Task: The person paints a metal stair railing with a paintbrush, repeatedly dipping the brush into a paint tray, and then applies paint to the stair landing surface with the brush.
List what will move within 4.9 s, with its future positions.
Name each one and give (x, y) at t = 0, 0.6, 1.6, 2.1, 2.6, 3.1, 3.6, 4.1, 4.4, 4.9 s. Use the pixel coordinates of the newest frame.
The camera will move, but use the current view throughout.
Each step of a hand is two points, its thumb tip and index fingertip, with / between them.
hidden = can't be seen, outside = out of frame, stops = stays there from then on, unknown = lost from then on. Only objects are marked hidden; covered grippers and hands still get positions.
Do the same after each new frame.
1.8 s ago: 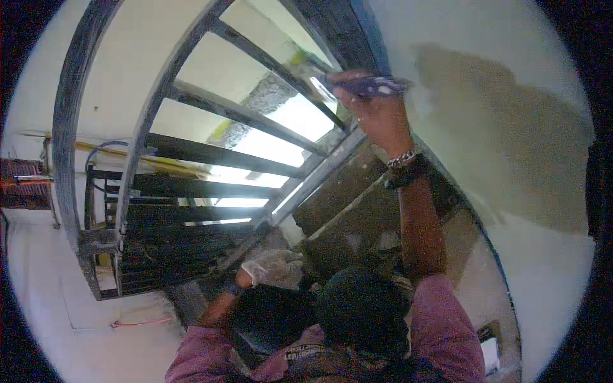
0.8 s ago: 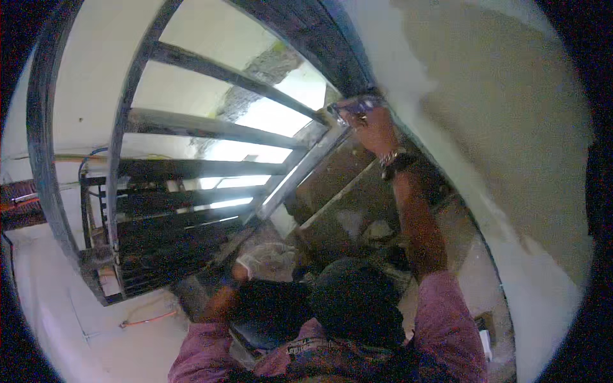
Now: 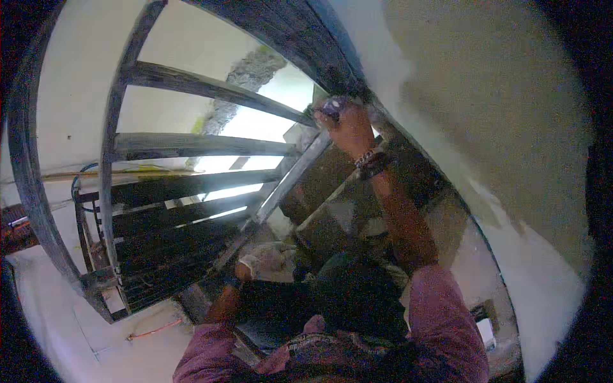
purple-handled paintbrush: (331, 107) (236, 39) (249, 4) (267, 12) (252, 15) (301, 59) (470, 312) (484, 337) (484, 339) (480, 346)
left hand: (280, 248)/(291, 251) (288, 260)/(293, 252) (287, 256)/(296, 244) (281, 260)/(293, 248) (281, 241)/(294, 244) (285, 255)/(290, 240) (286, 248)/(293, 239) (283, 250)/(294, 234) (284, 250)/(294, 236) (288, 257)/(298, 240)
right hand: (321, 112)/(326, 109) (202, 47)/(206, 30) (246, 1)/outside (260, 15)/outside (268, 8)/(276, 6) (295, 66)/(300, 60) (466, 312)/(472, 308) (484, 331)/(483, 338) (490, 335)/(488, 338) (471, 333)/(478, 334)

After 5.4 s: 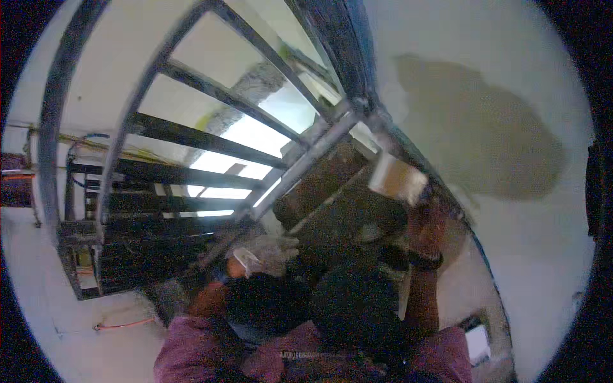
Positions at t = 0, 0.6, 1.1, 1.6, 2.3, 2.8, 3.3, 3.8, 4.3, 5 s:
purple-handled paintbrush: (418, 190) (328, 26) (345, 70) (358, 106) (363, 116) (370, 108) (365, 122) (340, 113) (333, 96) (325, 17)
left hand: (288, 256)/(293, 246) (276, 262)/(281, 252) (282, 263)/(281, 249) (278, 261)/(287, 249) (279, 267)/(286, 252) (282, 272)/(292, 261) (286, 271)/(296, 258) (268, 268)/(277, 253) (277, 265)/(285, 249) (287, 269)/(288, 247)
right hand: (423, 208)/(432, 195) (316, 32)/(312, 19) (333, 71)/(333, 67) (349, 106)/(350, 101) (356, 114)/(357, 113) (364, 118)/(364, 110) (359, 132)/(364, 119) (329, 111)/(327, 103) (324, 99)/(326, 87) (310, 36)/(315, 21)

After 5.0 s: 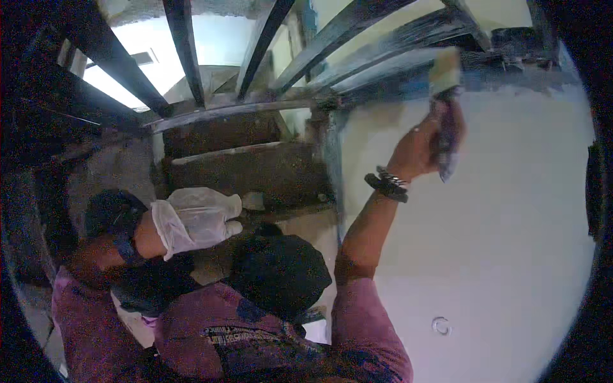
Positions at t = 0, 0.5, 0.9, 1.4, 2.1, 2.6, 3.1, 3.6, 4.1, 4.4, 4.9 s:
purple-handled paintbrush: (446, 110) (444, 93) (456, 99) (455, 87) (442, 78) (469, 120) (476, 130) (434, 116) (389, 133) (346, 157) (441, 116)
left hand: (237, 230)/(237, 203) (235, 235)/(235, 209) (238, 232)/(229, 218) (235, 238)/(235, 221) (211, 229)/(226, 222) (210, 233)/(231, 223) (218, 238)/(232, 230) (217, 237)/(226, 220) (290, 199)/(286, 184) (348, 151)/(349, 145) (333, 174)/(299, 142)
right hand: (429, 101)/(436, 98) (443, 80)/(454, 81) (458, 90)/(468, 92) (454, 96)/(462, 90) (443, 102)/(445, 86) (456, 111)/(469, 110) (462, 124)/(475, 124) (420, 122)/(429, 119) (381, 126)/(396, 120) (344, 154)/(360, 147) (438, 121)/(440, 111)

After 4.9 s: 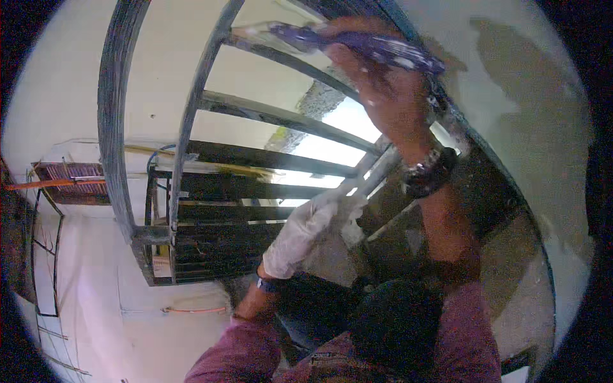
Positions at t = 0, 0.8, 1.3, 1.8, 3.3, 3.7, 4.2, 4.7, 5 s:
purple-handled paintbrush: (337, 43) (411, 101) (439, 125) (452, 173) (426, 124) (450, 130) (452, 121) (441, 101) (435, 102)
left hand: (333, 203)/(352, 183) (336, 223)/(347, 212) (337, 225)/(350, 214) (443, 184)/(446, 172) (440, 146)/(437, 137) (461, 142)/(466, 147) (470, 134)/(468, 143) (471, 112)/(467, 101) (456, 116)/(442, 99)
right hand: (337, 53)/(333, 43) (414, 104)/(416, 100) (441, 127)/(444, 123) (450, 193)/(458, 182) (480, 252)/(489, 236) (476, 243)/(481, 232) (477, 250)/(480, 241) (472, 248)/(474, 240) (472, 245)/(474, 235)

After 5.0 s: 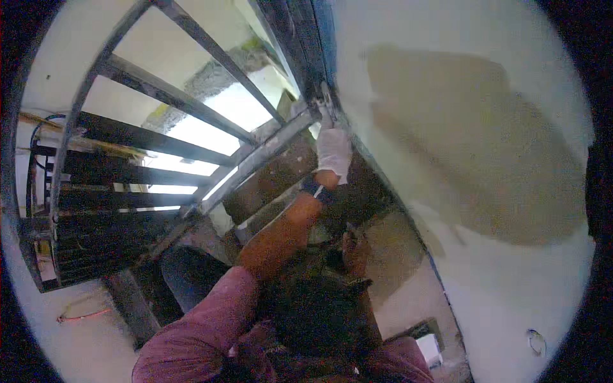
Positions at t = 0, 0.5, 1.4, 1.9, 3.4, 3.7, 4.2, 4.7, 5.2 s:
purple-handled paintbrush: (329, 105) (322, 87) (313, 18) (313, 81) (308, 122) (313, 129) (317, 136) (327, 133) (321, 125)
left hand: (346, 121)/(336, 105) (330, 111)/(331, 87) (317, 57)/(308, 25) (317, 111)/(303, 83) (305, 153)/(303, 149) (314, 152)/(312, 150) (315, 158)/(311, 154) (324, 153)/(321, 154) (326, 146)/(323, 143)
right hand: (347, 234)/(349, 226) (345, 224)/(348, 215) (336, 227)/(344, 214) (338, 216)/(341, 206) (336, 220)/(337, 213) (336, 229)/(340, 220) stops

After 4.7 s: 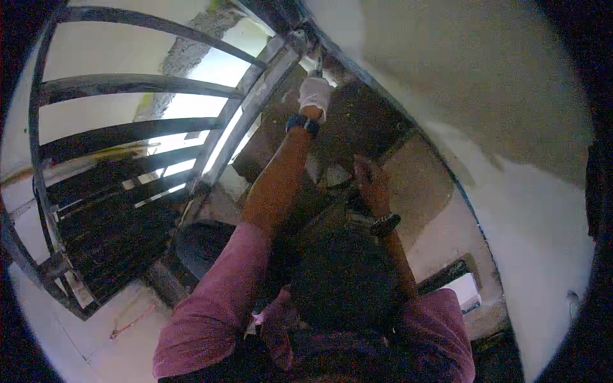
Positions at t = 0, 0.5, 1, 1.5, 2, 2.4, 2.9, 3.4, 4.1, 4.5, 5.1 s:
purple-handled paintbrush: (318, 67) (310, 61) (308, 53) (302, 67) (326, 70) (331, 55) (330, 49) (328, 84) (273, 149) (317, 96) (245, 177)
left hand: (320, 88)/(317, 90) (322, 81)/(317, 79) (319, 75)/(313, 77) (316, 89)/(314, 89) (338, 93)/(331, 75) (306, 117)/(307, 93) (256, 169)/(259, 147) (254, 207)/(261, 177) (254, 242)/(259, 210) (252, 237)/(256, 217) (256, 266)/(258, 234)
right hand: (358, 166)/(358, 158) (354, 165)/(355, 156) (355, 166)/(355, 158) (353, 165)/(355, 159) (332, 85)/(332, 77) (336, 70)/(339, 59) (335, 67)/(337, 56) (328, 94)/(332, 87) (277, 143)/(279, 129) (309, 109)/(314, 97) (251, 183)/(244, 173)

